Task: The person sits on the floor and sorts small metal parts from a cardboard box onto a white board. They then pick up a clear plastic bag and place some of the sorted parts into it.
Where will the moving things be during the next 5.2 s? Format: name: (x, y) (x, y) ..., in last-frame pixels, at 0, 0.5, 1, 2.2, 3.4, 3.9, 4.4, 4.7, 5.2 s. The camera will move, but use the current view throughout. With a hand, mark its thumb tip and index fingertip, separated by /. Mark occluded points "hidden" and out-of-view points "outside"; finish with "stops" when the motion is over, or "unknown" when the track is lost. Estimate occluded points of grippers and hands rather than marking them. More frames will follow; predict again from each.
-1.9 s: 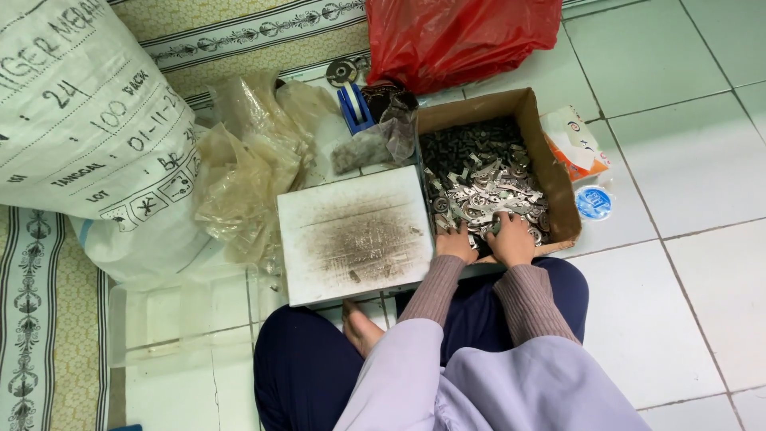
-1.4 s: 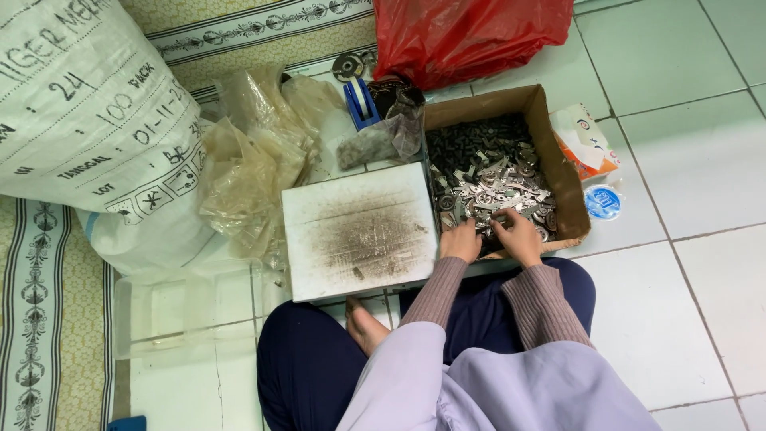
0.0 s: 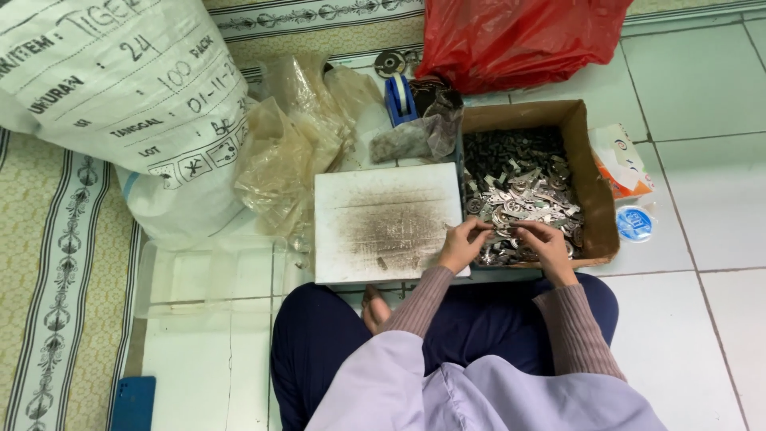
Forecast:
flat silver metal plate: (504, 227) (407, 234) (399, 240) (401, 238) (401, 238) (401, 238) hidden hidden hidden
flat silver metal plate: hidden hidden hidden hidden hidden (505, 224) (411, 230) (402, 234) (401, 235)
left hand: (488, 232)/(491, 230) (394, 241)/(395, 238) (385, 245)/(383, 239) (497, 261)/(491, 233) (493, 236)/(495, 234) (487, 236)/(488, 234) (395, 237)/(395, 231) (387, 243)/(386, 236) (387, 243)/(384, 237)
right hand: (513, 232)/(509, 224) (418, 236)/(412, 227) (410, 239)/(407, 235) (503, 249)/(519, 217) (502, 237)/(503, 229) (517, 219)/(517, 212) (416, 235)/(408, 227) (409, 239)/(402, 231) (402, 242)/(404, 227)

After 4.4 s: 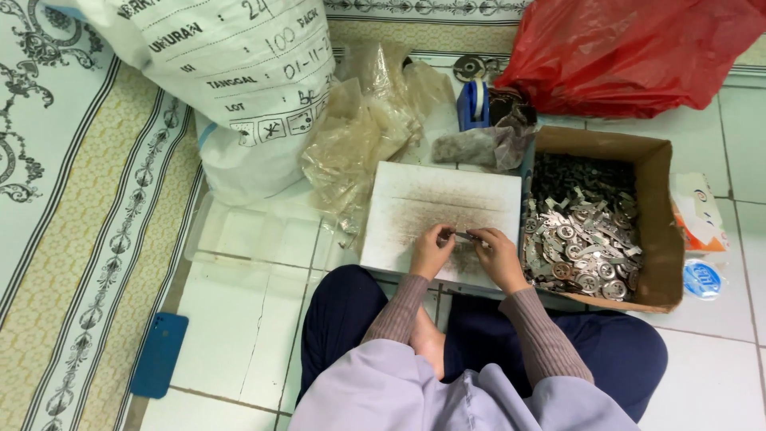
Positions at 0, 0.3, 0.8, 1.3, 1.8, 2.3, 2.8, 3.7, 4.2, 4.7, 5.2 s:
flat silver metal plate: hidden hidden hidden hidden hidden hidden hidden (571, 250) (480, 235) (455, 241) (454, 243)
left hand: (453, 238)/(454, 232) (442, 241)/(442, 235) (442, 242)/(440, 236) (541, 244)/(544, 227) (537, 273)/(545, 256) (544, 270)/(547, 258) (570, 262)/(573, 236) (569, 257)/(564, 252) (481, 240)/(478, 227) (452, 249)/(444, 236) (451, 250)/(444, 241)
right hand: (475, 240)/(468, 231) (465, 243)/(459, 233) (458, 244)/(462, 230) (560, 233)/(584, 219) (559, 265)/(559, 252) (568, 267)/(565, 258) (578, 258)/(583, 247) (585, 251)/(584, 245) (499, 248)/(497, 238) (471, 245)/(470, 236) (466, 250)/(467, 242)

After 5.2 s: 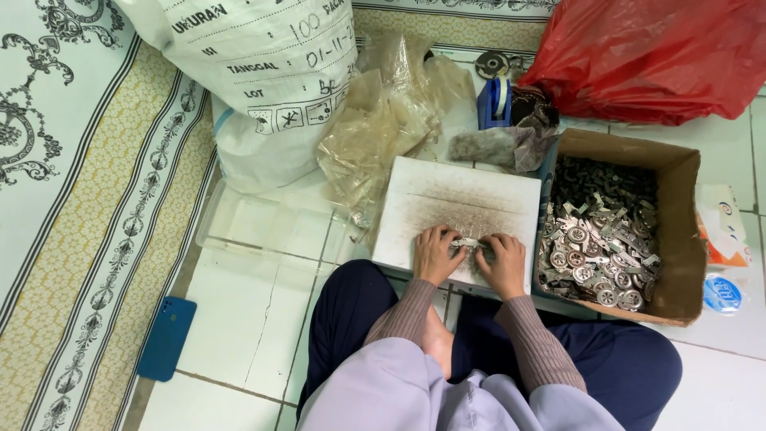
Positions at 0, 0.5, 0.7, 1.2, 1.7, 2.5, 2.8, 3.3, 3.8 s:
flat silver metal plate: hidden hidden hidden hidden hidden (589, 243) (587, 241) (574, 241) (471, 240)
left hand: (465, 249)/(458, 239) (519, 243)/(519, 230) (581, 263)/(584, 241) (547, 277)/(553, 245) (578, 254)/(567, 237) (592, 252)/(589, 241) (580, 239)/(584, 237) (571, 244)/(572, 229) (466, 239)/(465, 231)
right hand: (479, 249)/(481, 242) (562, 234)/(565, 227) (583, 255)/(602, 245) (559, 272)/(579, 251) (585, 257)/(589, 251) (606, 245)/(603, 241) (606, 245)/(618, 236) (589, 243)/(588, 239) (487, 245)/(486, 240)

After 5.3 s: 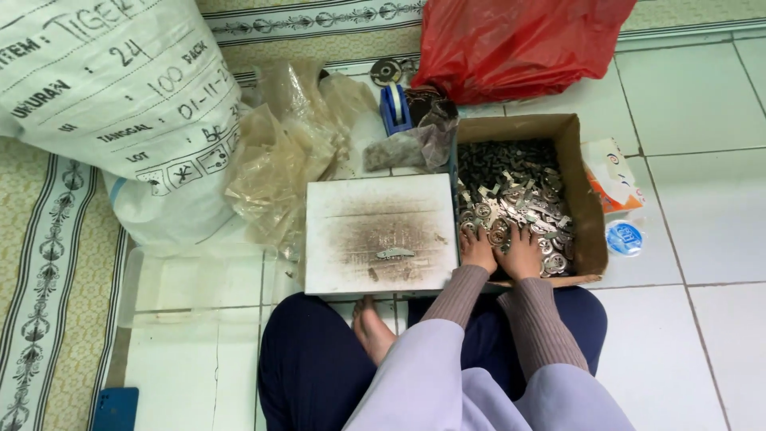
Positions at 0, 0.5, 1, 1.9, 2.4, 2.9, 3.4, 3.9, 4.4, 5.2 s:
flat silver metal plate: hidden hidden (507, 226) (400, 243) stops
left hand: (489, 260)/(479, 227) (494, 254)/(484, 240) (505, 229)/(506, 223) (386, 248)/(385, 242) (386, 259)/(383, 245) (382, 257)/(384, 246) (495, 237)/(496, 220) (497, 257)/(491, 227) (493, 259)/(484, 237) (499, 230)/(500, 225)
right hand: (495, 248)/(513, 224) (500, 243)/(501, 235) (509, 235)/(506, 223) (408, 249)/(400, 242) (400, 259)/(395, 242) (401, 256)/(397, 243) (502, 209)/(501, 208) (497, 253)/(514, 230) (498, 257)/(513, 239) (528, 229)/(527, 224)

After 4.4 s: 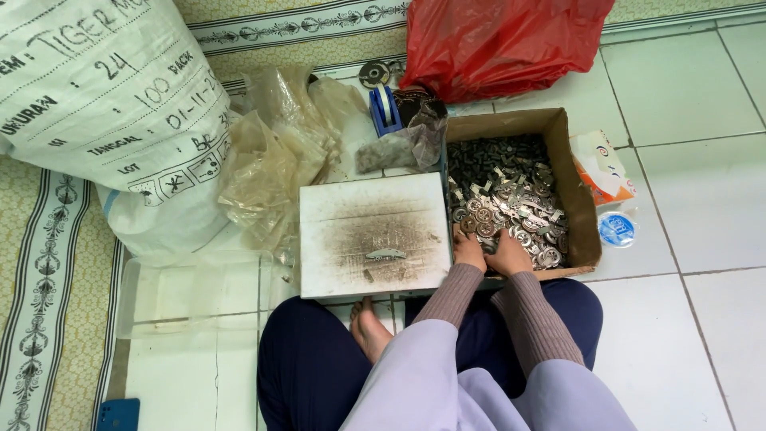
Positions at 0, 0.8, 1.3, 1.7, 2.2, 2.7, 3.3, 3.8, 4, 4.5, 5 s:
flat silver metal plate: hidden hidden hidden (494, 220) (489, 219) (437, 232) (413, 247) (414, 250) stops
left hand: (479, 258)/(469, 237) (481, 230)/(481, 225) (487, 219)/(488, 216) (494, 223)/(491, 216) (479, 218)/(475, 211) (424, 230)/(422, 225) (402, 251)/(398, 247) (400, 255)/(396, 248) (399, 255)/(395, 250) (396, 258)/(391, 253) (494, 248)/(498, 222)
right hand: (481, 256)/(496, 239) (509, 228)/(509, 222) (504, 228)/(500, 217) (501, 229)/(494, 218) (491, 226)/(492, 218) (447, 243)/(446, 230) (423, 255)/(422, 247) (430, 255)/(432, 249) (432, 255)/(434, 249) (435, 256)/(432, 244) (492, 247)/(495, 238)

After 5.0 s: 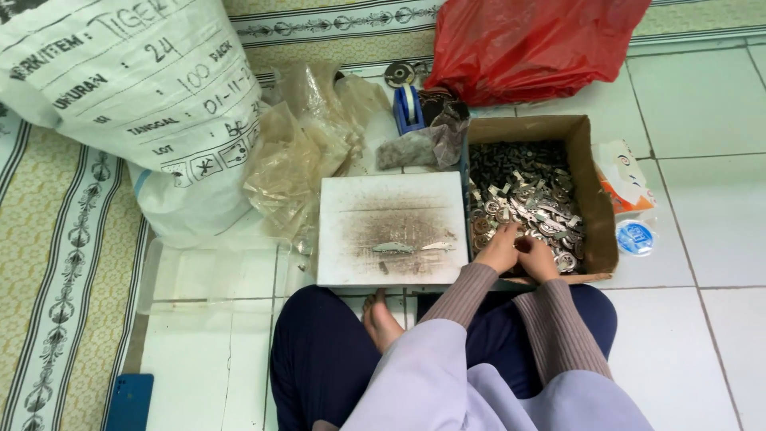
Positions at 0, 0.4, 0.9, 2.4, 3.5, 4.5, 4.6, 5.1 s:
left hand: (514, 249)/(519, 224) (490, 262)/(488, 243) (494, 257)/(488, 253) (497, 261)/(494, 229) (507, 232)/(506, 231) (428, 259)/(424, 249) stops
right hand: (510, 250)/(513, 242) (501, 261)/(514, 235) (522, 240)/(526, 238) (508, 249)/(520, 234) (511, 237)/(512, 232) (450, 258)/(446, 244) (449, 257)/(446, 246) (442, 260)/(443, 248)

